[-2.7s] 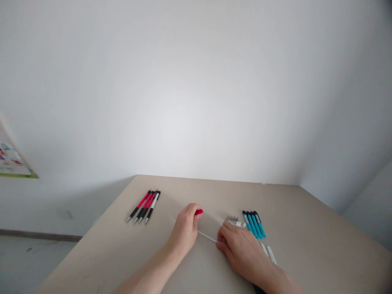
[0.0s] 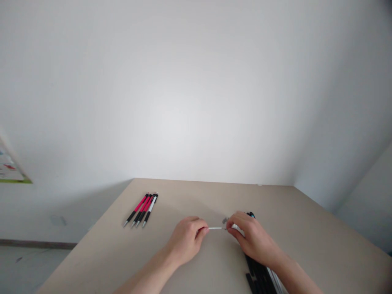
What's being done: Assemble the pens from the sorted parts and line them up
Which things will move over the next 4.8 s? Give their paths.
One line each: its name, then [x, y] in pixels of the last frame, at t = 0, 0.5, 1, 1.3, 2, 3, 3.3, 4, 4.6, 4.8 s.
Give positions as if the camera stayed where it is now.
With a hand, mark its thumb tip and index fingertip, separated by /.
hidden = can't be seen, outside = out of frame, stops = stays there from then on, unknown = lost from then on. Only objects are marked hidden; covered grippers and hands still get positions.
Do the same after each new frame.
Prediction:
thin black pen tube: hidden hidden hidden hidden [249, 264] [249, 264] [245, 260] [233, 247] [229, 231] [223, 230]
left hand: [206, 228]/[208, 236] [206, 228]/[208, 237] [206, 229]/[208, 238] [210, 233]/[212, 238] [210, 232]/[211, 240] [211, 235]/[211, 242] [211, 234]/[212, 242] [211, 234]/[213, 242] [210, 232]/[211, 240] [212, 235]/[216, 236]
right hand: [232, 227]/[229, 232] [230, 227]/[228, 234] [229, 228]/[228, 233] [221, 230]/[221, 236] [247, 226]/[250, 231] [249, 252]/[251, 253] [247, 247]/[252, 255] [240, 250]/[241, 254] [231, 231]/[228, 232] [225, 232]/[222, 232]

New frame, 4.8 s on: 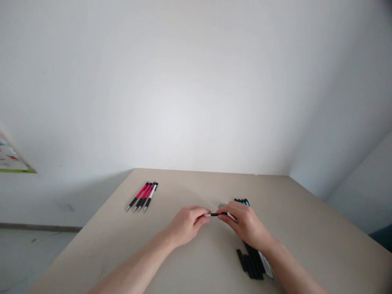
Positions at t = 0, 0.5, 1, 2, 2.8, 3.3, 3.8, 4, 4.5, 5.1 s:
thin black pen tube: [218, 214] [214, 214] [213, 213] [216, 210] [211, 214] stops
left hand: [208, 219]/[212, 219] [206, 217]/[208, 221] [207, 217]/[206, 221] [207, 217]/[209, 217] [206, 217]/[208, 222] [207, 218]/[207, 223] [206, 219]/[206, 222] stops
right hand: [220, 215]/[217, 215] [215, 217]/[212, 214] [219, 213]/[216, 214] [223, 210]/[220, 211] [216, 211]/[213, 214] [217, 215]/[217, 222] [215, 215]/[220, 226] [214, 216]/[218, 224] [214, 216]/[223, 228] [214, 215]/[223, 227]

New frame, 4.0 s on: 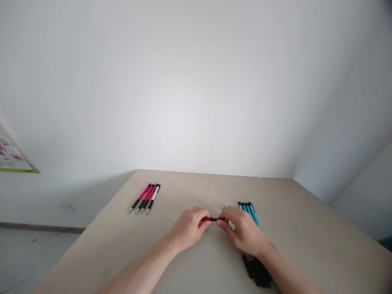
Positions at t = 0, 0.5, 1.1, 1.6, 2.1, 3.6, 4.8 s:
thin black pen tube: [216, 220] [214, 220] [214, 220] [218, 215] [216, 221] [214, 209] [215, 222]
black rubber grip sleeve: [247, 265] [247, 265] [247, 265] [247, 265] [247, 265] [229, 220] [225, 220]
left hand: [210, 222]/[210, 225] [208, 221]/[209, 224] [207, 218]/[208, 225] [210, 219]/[212, 223] [211, 221]/[216, 228] [207, 212]/[204, 222] [206, 223]/[206, 233]
right hand: [218, 220]/[222, 228] [219, 219]/[228, 232] [219, 218]/[228, 232] [225, 210]/[228, 225] [220, 221]/[222, 227] [231, 224]/[230, 224] [224, 221]/[220, 222]

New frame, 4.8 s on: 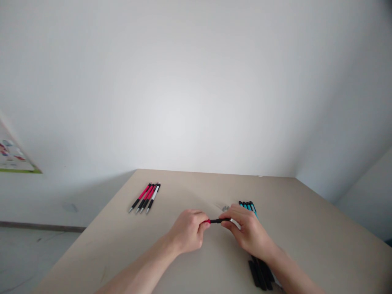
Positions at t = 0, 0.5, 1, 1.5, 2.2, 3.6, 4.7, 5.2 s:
pink-red pen barrel: [207, 221] [213, 222] [212, 227] [212, 223] [213, 227] [204, 212] [204, 227] [206, 229]
black rubber grip sleeve: [225, 220] [225, 214] [215, 212] [215, 211] [216, 216] [207, 200] [216, 212] [219, 219]
silver cone pen tip: hidden hidden hidden hidden hidden hidden [222, 204] [225, 215]
left hand: [205, 222]/[205, 233] [215, 223]/[214, 236] [210, 218]/[208, 235] [212, 216]/[210, 232] [214, 220]/[211, 236] [207, 203]/[203, 215] [215, 216]/[213, 227] [218, 223]/[215, 234]
right hand: [223, 220]/[220, 222] [220, 216]/[217, 216] [211, 212]/[207, 223] [217, 209]/[207, 210] [220, 210]/[214, 219] [235, 205]/[230, 203] [224, 201]/[222, 205] [224, 209]/[226, 218]

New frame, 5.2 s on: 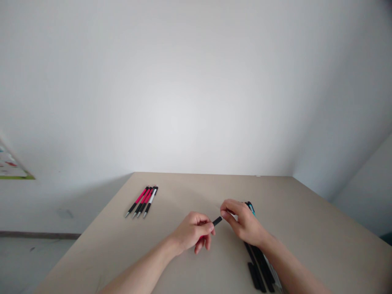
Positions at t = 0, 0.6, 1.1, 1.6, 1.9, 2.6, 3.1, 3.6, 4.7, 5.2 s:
pink-red pen barrel: [205, 232] [204, 230] [202, 225] [206, 215] [204, 208] [194, 205] [197, 215] [202, 216] [149, 181] [136, 192]
black rubber grip sleeve: [217, 221] [220, 225] [217, 222] [218, 215] [222, 209] [209, 217] [202, 234] [203, 238] hidden [129, 212]
silver cone pen tip: [223, 216] [225, 222] [224, 220] [226, 215] [223, 221] [215, 238] [208, 253] [204, 257] hidden hidden
left hand: [216, 226]/[214, 237] [217, 229]/[216, 238] [213, 223]/[209, 238] [207, 215]/[206, 223] [197, 199]/[192, 214] [188, 194]/[180, 190] [195, 197]/[191, 197] [207, 210]/[202, 195] [153, 186]/[154, 187] [136, 194]/[137, 194]
right hand: [222, 211]/[224, 219] [223, 216]/[234, 233] [221, 220]/[233, 233] [224, 210]/[240, 225] [231, 207]/[239, 223] [210, 220]/[219, 237] [201, 241]/[208, 256] [201, 246]/[209, 262] [198, 240]/[204, 254] [198, 241]/[204, 254]

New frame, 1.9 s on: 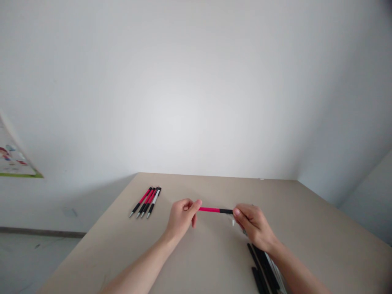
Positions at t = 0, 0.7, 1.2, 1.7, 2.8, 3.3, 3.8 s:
pink-red pen barrel: [208, 210] [198, 206] [200, 217] [206, 218] [153, 182] [140, 193] [145, 196]
black rubber grip sleeve: [226, 212] [213, 219] [206, 236] [206, 241] hidden [133, 211] [138, 211]
silver cone pen tip: [227, 224] [218, 241] [211, 255] [207, 259] hidden hidden [135, 218]
left hand: [200, 201]/[195, 216] [192, 196]/[183, 191] [198, 199]/[195, 199] [211, 212]/[205, 197] [157, 187]/[158, 188] [140, 194]/[141, 195] [143, 192]/[145, 198]
right hand: [234, 210]/[242, 227] [213, 223]/[223, 239] [205, 243]/[211, 259] [204, 248]/[212, 265] [201, 242]/[207, 256] stops

